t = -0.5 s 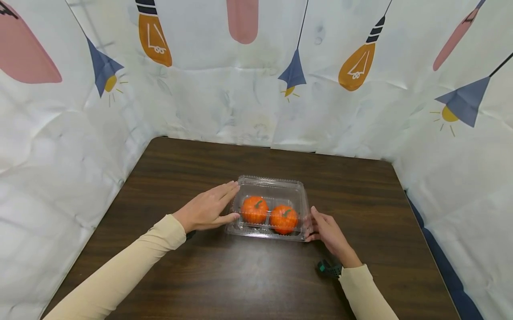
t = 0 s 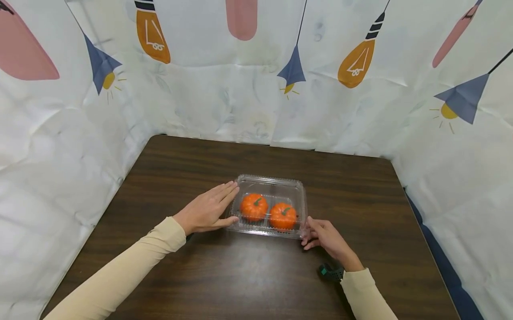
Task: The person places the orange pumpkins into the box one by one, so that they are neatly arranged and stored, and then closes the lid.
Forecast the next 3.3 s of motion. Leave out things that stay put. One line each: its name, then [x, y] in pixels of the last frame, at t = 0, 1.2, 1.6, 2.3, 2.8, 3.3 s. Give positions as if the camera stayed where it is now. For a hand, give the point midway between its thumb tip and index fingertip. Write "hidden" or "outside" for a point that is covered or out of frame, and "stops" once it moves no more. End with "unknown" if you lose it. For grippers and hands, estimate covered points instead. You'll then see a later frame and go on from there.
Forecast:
left hand: [230, 205] [229, 209] [217, 210] [222, 232] stops
right hand: [297, 227] [291, 242] stops

